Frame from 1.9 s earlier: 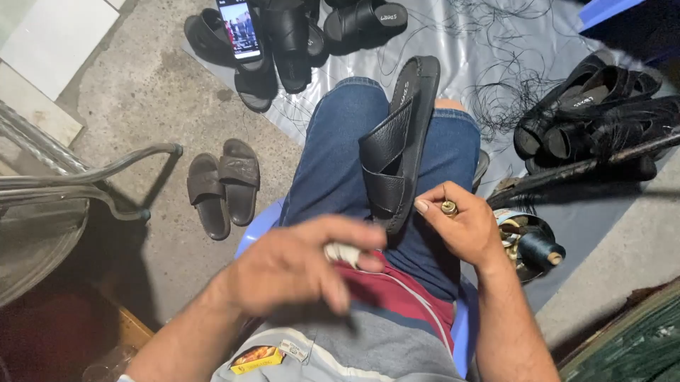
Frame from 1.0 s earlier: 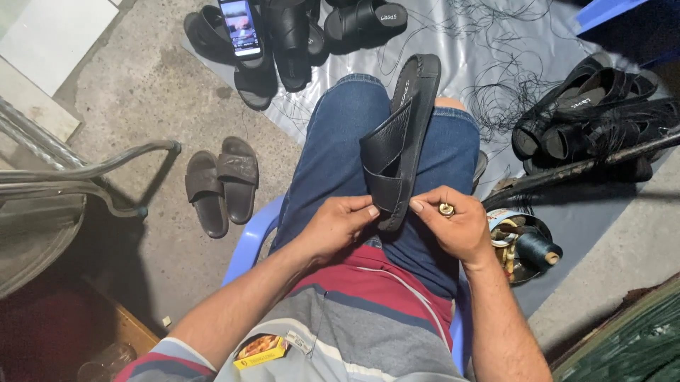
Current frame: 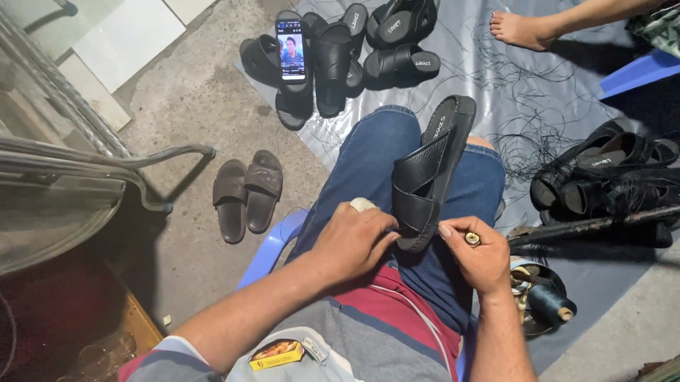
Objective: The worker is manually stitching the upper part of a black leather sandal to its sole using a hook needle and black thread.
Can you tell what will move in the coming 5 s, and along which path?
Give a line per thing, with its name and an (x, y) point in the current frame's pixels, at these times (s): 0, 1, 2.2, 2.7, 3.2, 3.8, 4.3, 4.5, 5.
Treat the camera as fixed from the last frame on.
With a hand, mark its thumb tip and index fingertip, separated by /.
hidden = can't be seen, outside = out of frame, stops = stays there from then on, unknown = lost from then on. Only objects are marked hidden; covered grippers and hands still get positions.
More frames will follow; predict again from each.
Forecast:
black leather cross-strap sandal: (432, 174) (434, 165) (431, 162) (430, 163) (430, 161) (433, 160) (433, 160) (432, 164) (434, 156)
brass-handled hook needle: (472, 239) (453, 223) (435, 217) (428, 214) hidden hidden hidden hidden (449, 203)
left hand: (396, 236)/(396, 225) (418, 222)/(405, 229) (419, 223)/(414, 228) (419, 226)/(415, 230) (408, 233)/(409, 232) (405, 228)/(409, 222) (415, 229)/(399, 215) (404, 225)/(405, 202) (434, 225)/(436, 198)
right hand: (443, 225)/(443, 221) (466, 241)/(450, 214) (449, 237)/(437, 215) (446, 224)/(441, 223) (440, 214)/(442, 211) (438, 210)/(440, 208) (433, 208)/(439, 206) (443, 214)/(433, 209) (492, 226)/(454, 201)

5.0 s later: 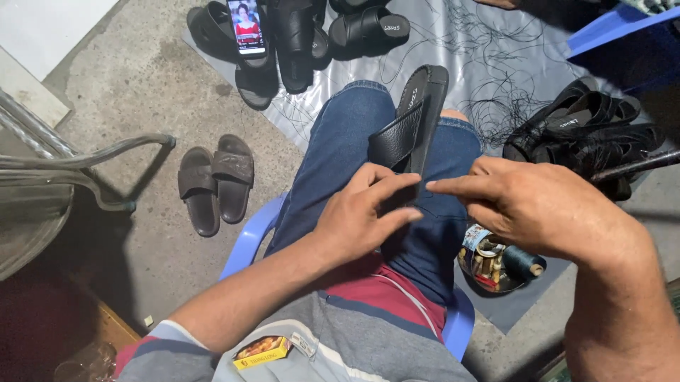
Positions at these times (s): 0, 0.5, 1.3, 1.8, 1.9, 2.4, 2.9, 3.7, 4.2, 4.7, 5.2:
brass-handled hook needle: (427, 188) (459, 210) (450, 206) (445, 204) (436, 193) (449, 196) (457, 222) (420, 196) (415, 196) (414, 196) hidden
left hand: (413, 214)/(414, 184) (400, 210)/(406, 202) (392, 222)/(398, 211) (378, 233)/(381, 231) (385, 292)/(400, 301) (390, 215)/(392, 205) (335, 210)/(349, 212) (390, 203)/(382, 208) (396, 207)/(385, 213) (394, 206)/(392, 209) (402, 216)/(402, 215)
right hand: (473, 210)/(432, 185) (426, 213)/(426, 216) (657, 174)/(644, 152) (427, 202)/(422, 192) (420, 188)/(416, 182) (425, 185)/(420, 181) (433, 224)/(426, 218) (440, 214)/(420, 195) (445, 213)/(417, 193) (441, 211)/(417, 194) (433, 216)/(422, 198)

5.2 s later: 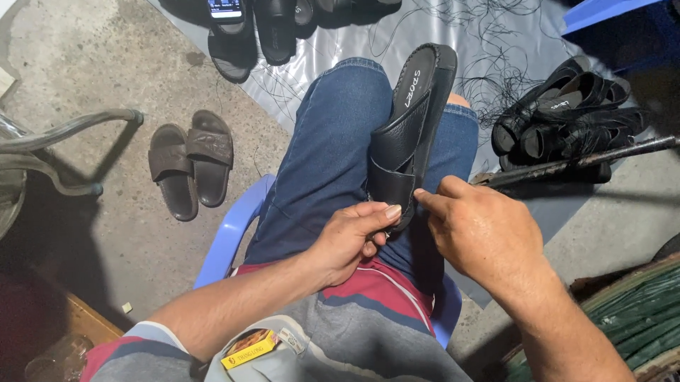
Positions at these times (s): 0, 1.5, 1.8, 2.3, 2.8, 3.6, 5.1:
black leather cross-strap sandal: (412, 136) (410, 135) (422, 135) (444, 133) (430, 135) hidden (434, 222)
brass-handled hook needle: hidden (423, 186) (472, 167) (488, 178) (472, 173) hidden (500, 297)
left hand: (397, 213)/(396, 212) (394, 213)/(394, 203) (397, 210)/(428, 190) (437, 219)/(477, 212) (417, 220)/(461, 219) unknown
right hand: (430, 214)/(418, 195) (435, 193)/(423, 184) (476, 166)/(472, 151) (486, 178)/(484, 167) (477, 174)/(475, 162) unknown

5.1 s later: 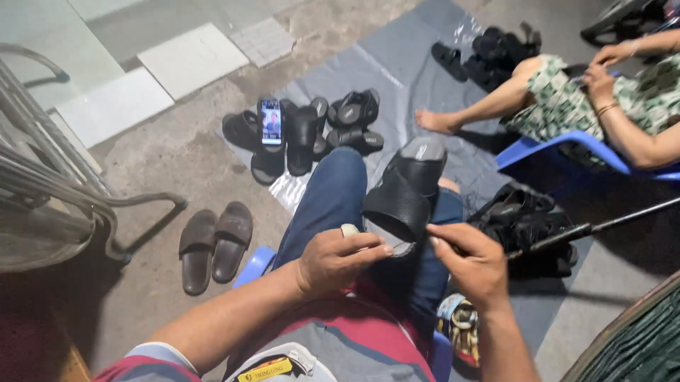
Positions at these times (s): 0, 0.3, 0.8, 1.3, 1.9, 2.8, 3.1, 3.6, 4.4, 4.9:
black leather cross-strap sandal: (406, 195) (385, 210) (387, 210) (376, 210) (375, 207) stops
brass-handled hook needle: (452, 245) (398, 248) (398, 241) (387, 238) (391, 235) (393, 232) (393, 227) (392, 227) hidden hidden
left hand: (366, 254)/(390, 251) (356, 261)/(363, 258) (308, 252)/(316, 240) (361, 265)/(363, 257) (358, 265)/(359, 250) (348, 259)/(350, 261) (362, 241)/(366, 238) (365, 248)/(351, 243) (374, 249)/(362, 242) (361, 240)/(352, 234)
right hand: (433, 240)/(430, 227) (397, 249)/(392, 241) (402, 243)/(395, 238) (394, 241)/(388, 238) (396, 237)/(389, 233) (399, 238)/(393, 232) (400, 230)/(394, 227) (399, 229)/(393, 227) (392, 231)/(392, 235) (437, 231)/(411, 215)

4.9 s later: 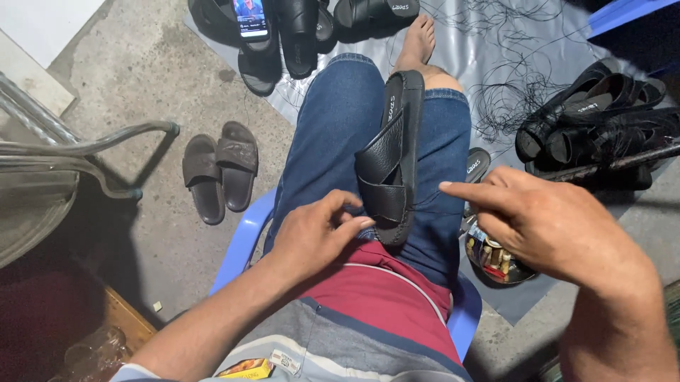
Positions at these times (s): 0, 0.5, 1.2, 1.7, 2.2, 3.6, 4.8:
black leather cross-strap sandal: (390, 159) (397, 148) (396, 147) (393, 154) (394, 153) (391, 160) (392, 152)
brass-handled hook needle: hidden (440, 203) (460, 209) (467, 209) hidden (450, 211) (462, 210)
black stitching thread: (425, 196) (426, 207) (416, 207) (416, 214) (435, 209) (410, 210) (318, 208)
left hand: (368, 223)/(358, 207) (410, 198)/(417, 196) (399, 203)/(408, 197) (386, 222)/(395, 218) (380, 230)/(377, 219) (370, 231)/(375, 220) (387, 208)/(381, 224)
right hand: (483, 218)/(446, 186) (485, 223)/(439, 206) (427, 212)/(428, 225) (453, 211)/(457, 212) (492, 195)/(498, 171) (418, 208)/(418, 204) (435, 220)/(424, 187)

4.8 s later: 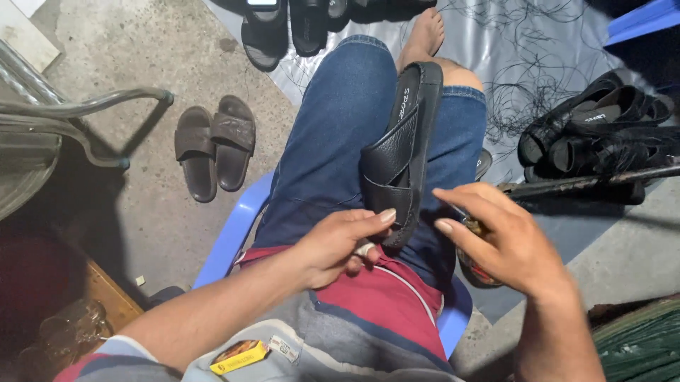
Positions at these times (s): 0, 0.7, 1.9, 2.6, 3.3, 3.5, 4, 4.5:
black leather cross-strap sandal: (402, 155) (410, 131) (405, 131) stops
brass-handled hook needle: (470, 223) (438, 205) (411, 184) (409, 184) hidden hidden hidden hidden
left hand: (391, 213)/(383, 228) (392, 179)/(383, 196) (394, 194)/(382, 207) (398, 201)/(386, 211) (361, 215)/(364, 208) (349, 236)/(353, 231) (377, 202)/(376, 194) (395, 200)/(374, 191)
right hand: (441, 231)/(432, 195) (407, 207)/(429, 165) (439, 202)/(413, 181) (429, 193)/(433, 199) (416, 185)/(421, 179) (417, 188)/(425, 182) (430, 180)/(420, 177) (421, 182)/(420, 185)

